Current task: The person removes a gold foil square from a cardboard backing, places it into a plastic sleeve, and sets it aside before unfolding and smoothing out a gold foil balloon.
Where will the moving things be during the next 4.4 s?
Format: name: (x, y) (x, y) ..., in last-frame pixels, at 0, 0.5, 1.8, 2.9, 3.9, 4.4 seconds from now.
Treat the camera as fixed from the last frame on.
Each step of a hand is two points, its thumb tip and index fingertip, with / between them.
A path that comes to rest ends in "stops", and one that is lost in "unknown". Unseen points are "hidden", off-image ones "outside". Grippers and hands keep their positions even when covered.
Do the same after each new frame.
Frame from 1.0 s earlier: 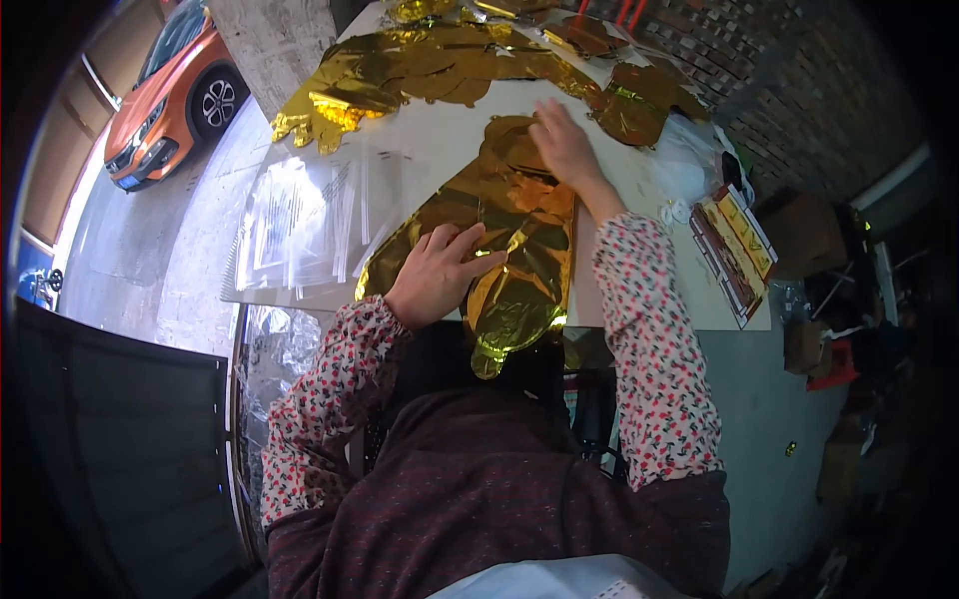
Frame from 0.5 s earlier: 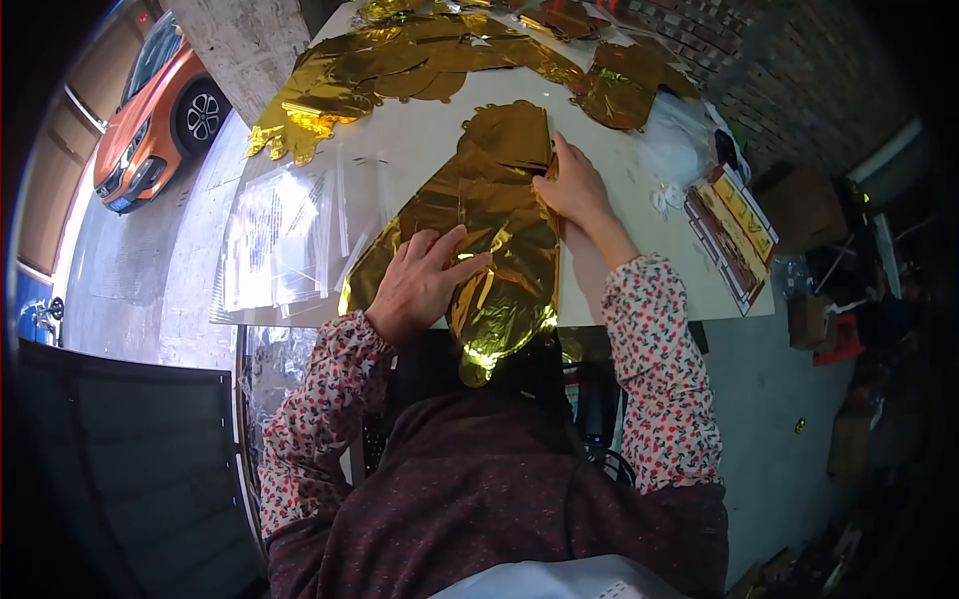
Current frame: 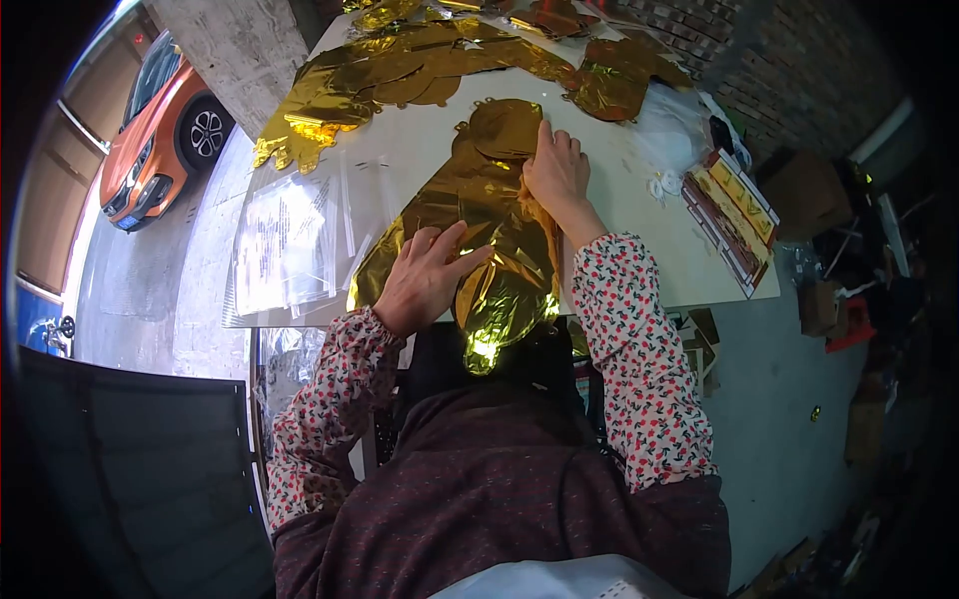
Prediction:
right hand: (535, 160)/(545, 126) (514, 160)/(515, 127) (539, 252)/(539, 207) (533, 215)/(538, 170) (572, 169)/(563, 167) (571, 327)/(563, 325)

